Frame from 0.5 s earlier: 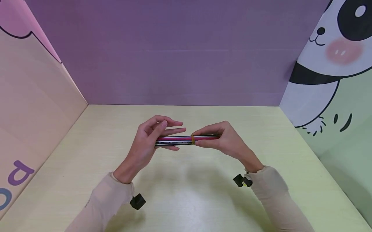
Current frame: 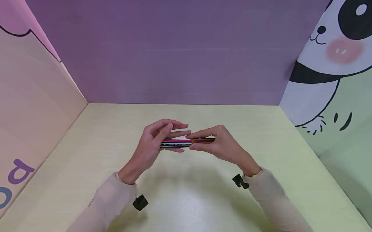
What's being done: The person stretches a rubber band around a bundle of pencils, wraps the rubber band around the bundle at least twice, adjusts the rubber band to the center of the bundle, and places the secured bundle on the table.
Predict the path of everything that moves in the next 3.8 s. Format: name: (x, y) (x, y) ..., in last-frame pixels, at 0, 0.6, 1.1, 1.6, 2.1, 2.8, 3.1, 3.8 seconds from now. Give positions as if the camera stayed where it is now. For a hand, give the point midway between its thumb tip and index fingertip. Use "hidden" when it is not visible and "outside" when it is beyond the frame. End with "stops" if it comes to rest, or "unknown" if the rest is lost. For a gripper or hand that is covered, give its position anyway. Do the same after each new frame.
bundle of colored pencils: (186, 142) (185, 145) (184, 144) (187, 145) (188, 145) (194, 145) (197, 154) hidden
yellow rubber band: (192, 141) (192, 144) (191, 144) (191, 144) (194, 144) (206, 144) (202, 154) hidden
left hand: (173, 126) (174, 127) (174, 128) (176, 130) (178, 131) (182, 144) (179, 153) unknown
right hand: (185, 142) (183, 146) (181, 146) (184, 147) (186, 146) (199, 148) (204, 156) unknown

